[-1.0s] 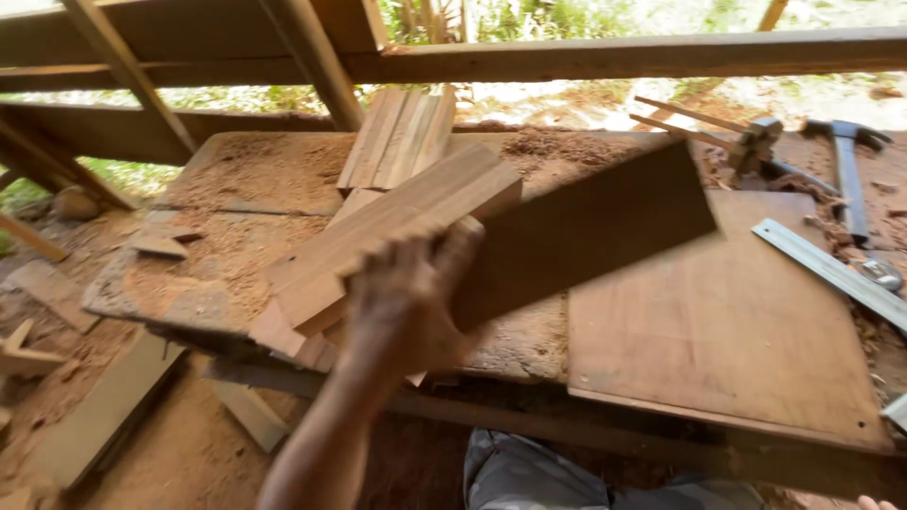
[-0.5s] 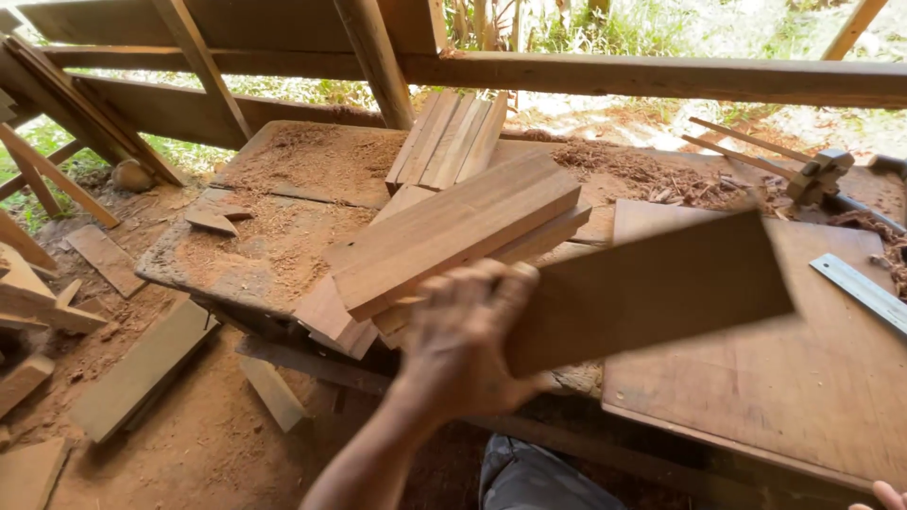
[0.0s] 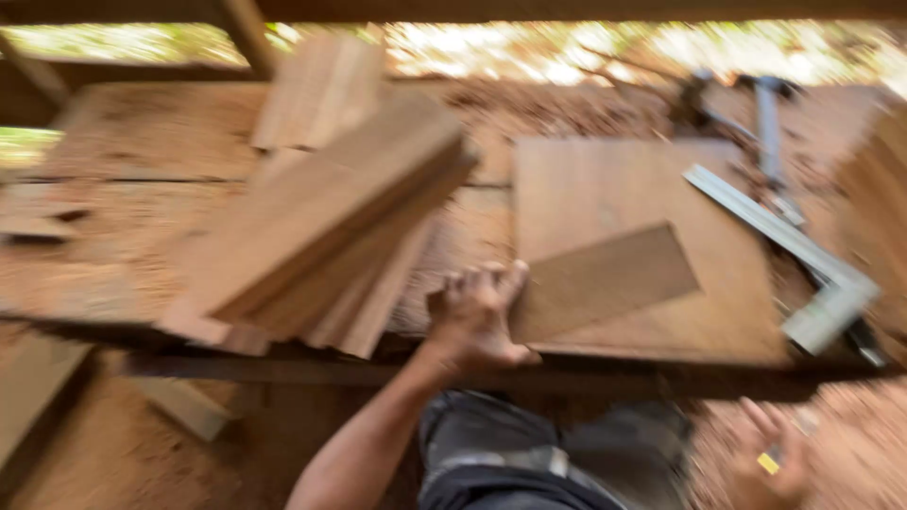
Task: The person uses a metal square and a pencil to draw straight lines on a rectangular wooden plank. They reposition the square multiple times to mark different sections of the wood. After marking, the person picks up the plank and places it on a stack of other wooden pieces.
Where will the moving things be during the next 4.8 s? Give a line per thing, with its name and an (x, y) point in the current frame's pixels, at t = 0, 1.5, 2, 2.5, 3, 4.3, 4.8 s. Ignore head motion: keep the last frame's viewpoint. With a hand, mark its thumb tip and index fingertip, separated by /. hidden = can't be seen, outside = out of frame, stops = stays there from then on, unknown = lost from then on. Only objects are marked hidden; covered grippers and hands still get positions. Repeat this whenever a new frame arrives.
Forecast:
dark brown wooden plank: (574, 288) (624, 328) (623, 343) stops
wide wooden plank with a small knot: (333, 205) (333, 205) (333, 205) (315, 215) (359, 262) (596, 284) (594, 281)
thick light wooden plank: (361, 238) (361, 238) (361, 238) (361, 238) (361, 238) (361, 238) (373, 218)
pencil: hidden (763, 373) (708, 311) (472, 148) (596, 179) (707, 289) (716, 284)
left hand: (536, 367)/(526, 272) (528, 366)/(496, 326) (207, 350)/(184, 331) (223, 303)/(217, 281) (308, 395)/(281, 411) (295, 350)/(250, 300) (353, 302)/(287, 219)

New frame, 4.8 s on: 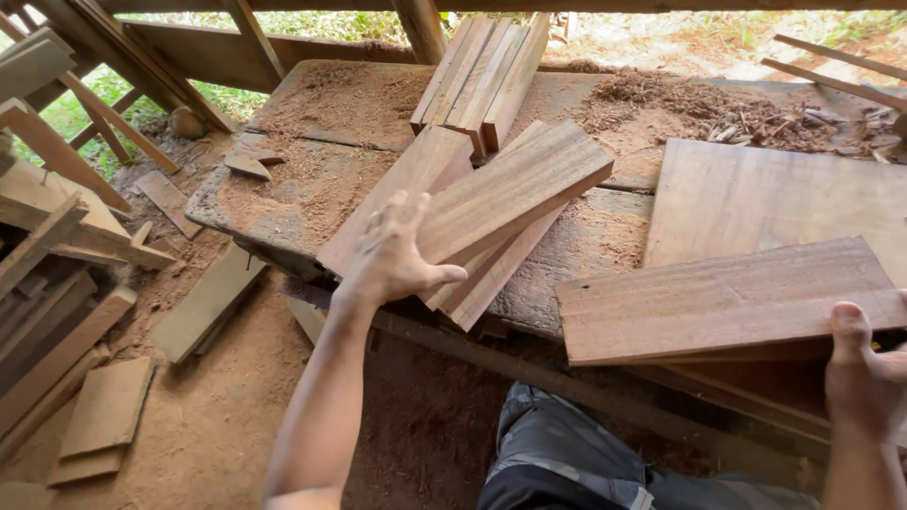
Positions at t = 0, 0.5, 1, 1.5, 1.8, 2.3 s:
wide wooden plank with a small knot: (726, 302) (719, 311) (710, 315) (700, 321) (702, 320) (675, 321)
thick light wooden plank: (496, 198) (408, 108) (536, 141) (736, 219) (722, 223) (722, 223)
pale wooden plank: (475, 262) (475, 262) (475, 262) (475, 262) (475, 262) (528, 213)
pencil: (904, 338) outside outside outside outside (885, 327)
left hand: (464, 273)/(421, 189) (400, 221)/(331, 154) (497, 231)/(461, 154) (687, 265)/(673, 218) (629, 215)/(600, 178) (511, 266)/(485, 190)
right hand: (848, 308)/(886, 300) (838, 315)/(894, 304) (830, 318)/(880, 307) (829, 320)/(883, 310) (828, 317)/(882, 303) (809, 304)/(860, 294)

